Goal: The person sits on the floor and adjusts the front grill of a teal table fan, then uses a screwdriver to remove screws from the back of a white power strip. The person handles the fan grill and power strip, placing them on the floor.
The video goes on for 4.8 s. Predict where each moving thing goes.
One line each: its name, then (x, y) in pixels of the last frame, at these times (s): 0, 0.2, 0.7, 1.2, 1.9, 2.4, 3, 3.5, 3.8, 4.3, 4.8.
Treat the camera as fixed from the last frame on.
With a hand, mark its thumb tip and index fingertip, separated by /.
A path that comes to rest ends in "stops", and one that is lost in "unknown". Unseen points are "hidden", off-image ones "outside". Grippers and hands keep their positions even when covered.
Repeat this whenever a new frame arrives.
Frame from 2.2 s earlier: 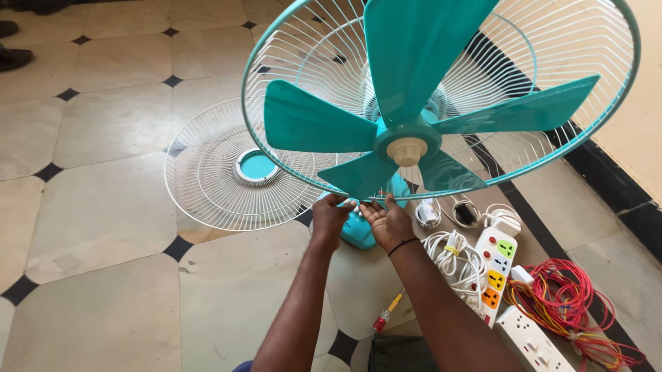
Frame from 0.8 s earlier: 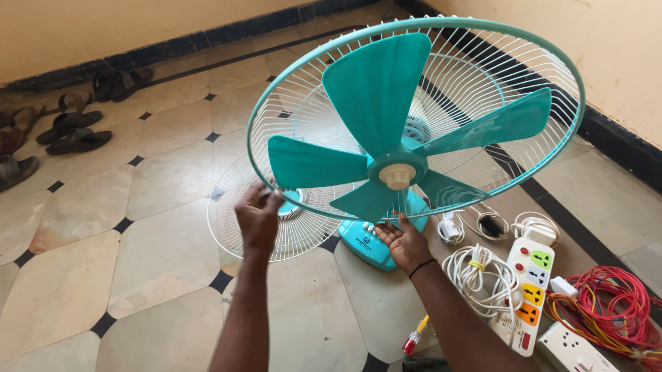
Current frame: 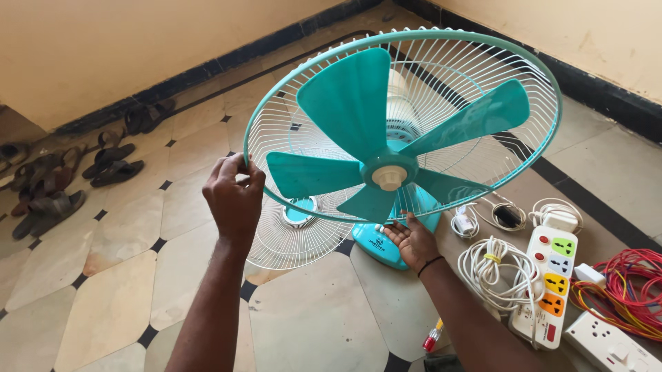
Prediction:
teal plastic fan rim ring: (403, 126) (402, 125) (403, 126) (405, 127) (380, 132) (379, 130) (380, 126) (373, 120) (386, 118) (379, 121) (376, 151)
left hand: (253, 161)/(249, 154) (252, 161)/(248, 155) (256, 161)/(252, 152) (313, 57)/(328, 43) (449, 44)/(456, 41) (462, 39)/(455, 39) (559, 91)/(551, 90) (581, 102)/(568, 112) (583, 100)/(574, 110) (553, 77)/(554, 79) (273, 153)/(225, 129)

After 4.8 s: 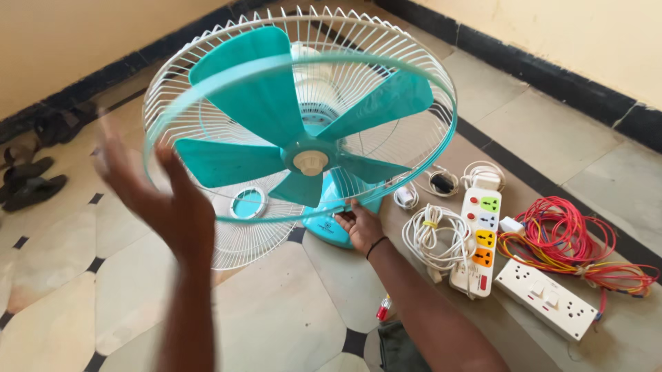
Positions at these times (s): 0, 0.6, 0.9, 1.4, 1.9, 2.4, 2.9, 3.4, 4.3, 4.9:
teal plastic fan rim ring: (301, 138) (306, 85) (291, 77) (295, 109) (263, 106) (246, 169) (246, 148) (248, 147) (267, 157) (264, 156)
left hand: (169, 147)/(112, 126) (263, 214)/(272, 206) (234, 217)/(241, 211) (238, 215)/(224, 200) (198, 219)/(191, 203) (82, 166)/(75, 142) (138, 48)/(129, 22) (189, 55)/(176, 36) (203, 71)/(199, 46) (178, 78)/(186, 52)
right hand: (355, 201)/(347, 202) (360, 208)/(354, 211) (421, 195)/(429, 177) (462, 159)/(467, 129) (438, 64)/(435, 40) (359, 3)/(364, 17) (353, 39)/(339, 19) (369, 33)/(355, 22) (331, 52)/(319, 33) (338, 52)/(331, 30)

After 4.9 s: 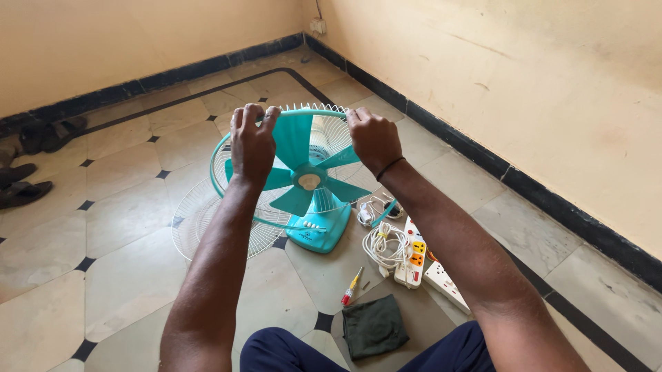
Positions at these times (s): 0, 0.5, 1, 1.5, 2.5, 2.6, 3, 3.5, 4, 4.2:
left hand: (265, 122)/(275, 111) (265, 122)/(272, 108) (229, 140)/(228, 131) (214, 169)/(210, 166) (233, 205)/(239, 199) (238, 208)/(243, 199) (265, 214)/(271, 210) (291, 219)/(297, 217) (333, 218)/(326, 212) (332, 216)/(327, 212)
right hand: (354, 121)/(351, 110) (353, 114)/(349, 113) (351, 122)/(349, 114) (362, 128)/(363, 115) (389, 173)/(388, 165) (387, 180)/(385, 174) (374, 195)/(373, 191) (362, 204)/(360, 204) stops

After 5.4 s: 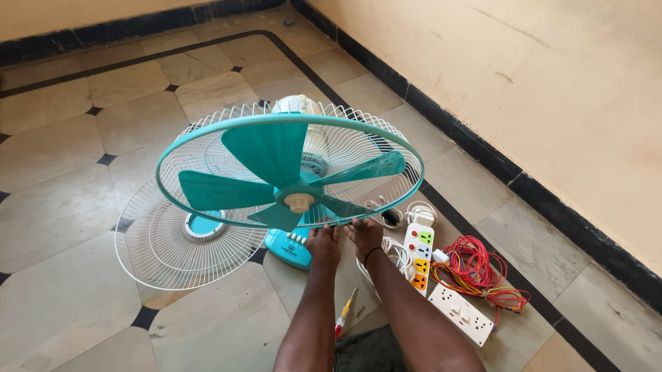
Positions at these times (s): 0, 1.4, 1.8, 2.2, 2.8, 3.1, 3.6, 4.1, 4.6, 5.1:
teal plastic fan rim ring: (290, 172) (292, 168) (294, 168) (297, 168) (294, 168) (292, 168) (296, 169) (306, 165) (312, 168) (313, 169)
left hand: (326, 224)/(323, 220) (321, 227)/(323, 225) (323, 226)/(324, 225) (323, 225)/(324, 224) (323, 226)/(324, 225) (322, 226)/(324, 225) (324, 228)/(326, 223) (320, 233)/(324, 230) (230, 223)/(224, 211) (230, 222)/(228, 217)

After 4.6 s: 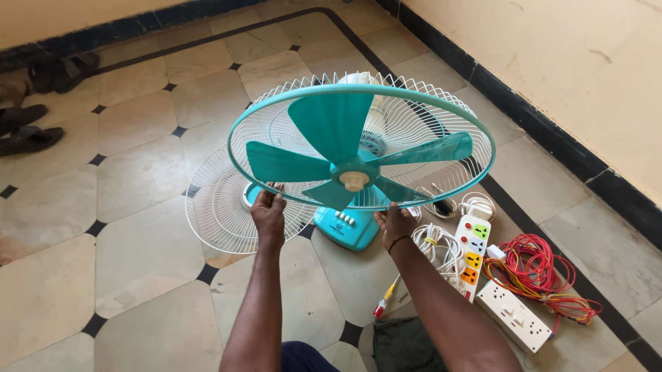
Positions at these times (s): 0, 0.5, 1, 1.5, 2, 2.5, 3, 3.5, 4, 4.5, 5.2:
teal plastic fan rim ring: (361, 147) (362, 147) (360, 151) (356, 152) (368, 152) (363, 155) (350, 149) (344, 143) (346, 141) stops
left hand: (280, 194)/(276, 183) (280, 194)/(279, 189) (242, 161)/(238, 148) (241, 159)/(235, 149) (268, 107)/(271, 93) (265, 112)/(262, 101) (332, 103)/(336, 82) (493, 142)/(490, 139) (499, 136)/(491, 142) (508, 133)/(509, 129) (505, 133)/(511, 128)
right hand: (394, 203)/(389, 203) (394, 202)/(388, 203) (392, 203)/(386, 204) (391, 202)/(385, 205) (391, 200)/(386, 203) (389, 199)/(384, 202) (390, 197)/(384, 200) (386, 191)/(373, 184) (379, 201)/(366, 194) (380, 218)/(374, 206) (377, 233)/(377, 216)

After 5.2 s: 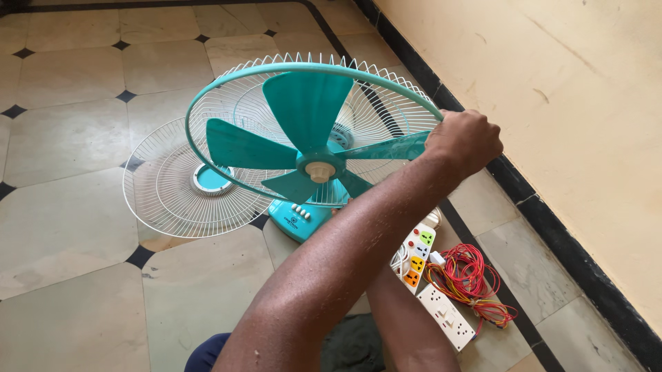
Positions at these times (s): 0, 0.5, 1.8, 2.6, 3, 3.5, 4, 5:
teal plastic fan rim ring: (321, 135) (319, 135) (348, 138) (352, 139) (341, 143) (343, 142) (333, 142) (319, 151)
white wire front fan grill with teal center cap: (213, 178) (213, 178) (215, 177) (59, 243) (135, 241) (147, 232) (238, 228) (310, 168)
left hand: (466, 151)/(471, 147) (469, 153)/(475, 149) (184, 213)/(191, 225) (33, 299)/outside (179, 257)/(116, 212) (210, 219)/(145, 220) (26, 23)/(20, 100) (188, 87)/(185, 115)
right hand: (334, 233)/(335, 216) (339, 230)/(336, 217) (354, 199)/(348, 198) (351, 200)/(345, 199) (351, 201)/(347, 199) (352, 201)/(348, 199) (355, 203)/(348, 203) (352, 198)/(351, 198)

